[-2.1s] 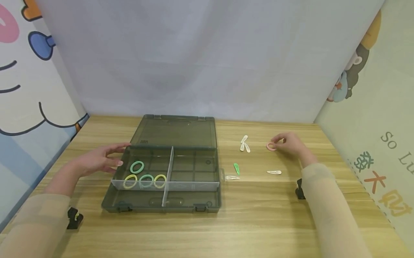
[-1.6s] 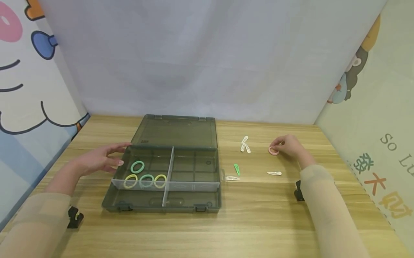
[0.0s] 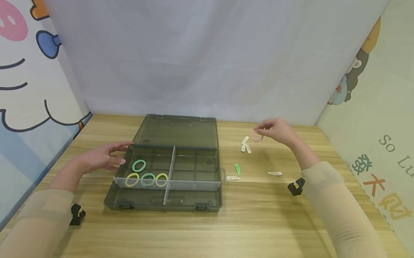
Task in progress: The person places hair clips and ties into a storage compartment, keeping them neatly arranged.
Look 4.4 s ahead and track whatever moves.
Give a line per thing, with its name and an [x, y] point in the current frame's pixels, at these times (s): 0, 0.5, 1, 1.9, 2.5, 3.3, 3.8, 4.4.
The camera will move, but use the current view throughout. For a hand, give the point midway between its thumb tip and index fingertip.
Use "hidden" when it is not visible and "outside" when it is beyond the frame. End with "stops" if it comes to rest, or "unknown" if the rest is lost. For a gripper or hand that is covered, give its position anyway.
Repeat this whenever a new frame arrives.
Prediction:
pink hair tie: [257, 135] [242, 127] [220, 122] [174, 134] [158, 148] [153, 164] stops
right hand: [250, 131] [236, 122] [215, 118] [172, 129] [155, 142] [149, 159] [149, 161] [155, 155]

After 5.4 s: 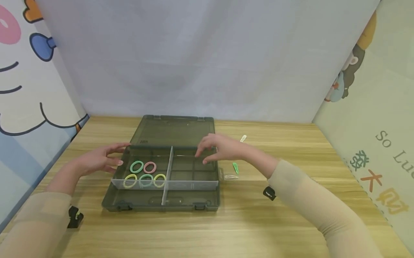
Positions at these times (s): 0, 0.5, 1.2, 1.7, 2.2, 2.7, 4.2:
white hair clip: [231, 177] [231, 177] [230, 177] [231, 176] [229, 172] [218, 166] [177, 180]
right hand: [198, 159] [219, 168] [225, 176] [226, 173] [224, 170] [214, 164] [175, 177]

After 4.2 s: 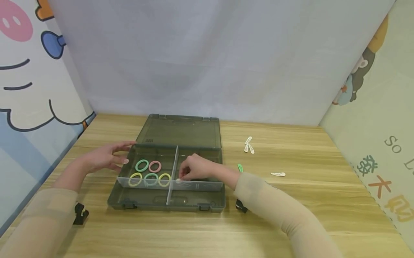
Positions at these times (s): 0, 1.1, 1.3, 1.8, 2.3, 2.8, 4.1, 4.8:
white hair clip: [278, 174] [278, 174] [278, 174] [278, 174] [278, 174] [278, 174] [274, 174] [258, 162]
right hand: [180, 177] [194, 168] [203, 166] [232, 164] [255, 164] [264, 168] [265, 170] [250, 160]

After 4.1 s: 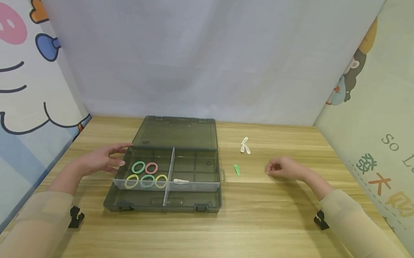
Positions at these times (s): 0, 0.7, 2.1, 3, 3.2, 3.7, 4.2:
white hair clip: [271, 173] [255, 161] [202, 151] [182, 170] [182, 173] stops
right hand: [262, 171] [247, 160] [196, 149] [180, 167] [180, 170] stops

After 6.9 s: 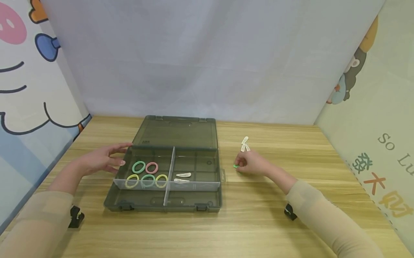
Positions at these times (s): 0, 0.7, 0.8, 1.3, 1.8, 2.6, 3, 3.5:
green hair clip: [237, 167] [236, 166] [235, 165] [229, 157] [211, 154] [186, 162] [182, 166] [182, 168]
right hand: [233, 166] [232, 163] [232, 162] [225, 156] [207, 152] [183, 160] [180, 165] [181, 166]

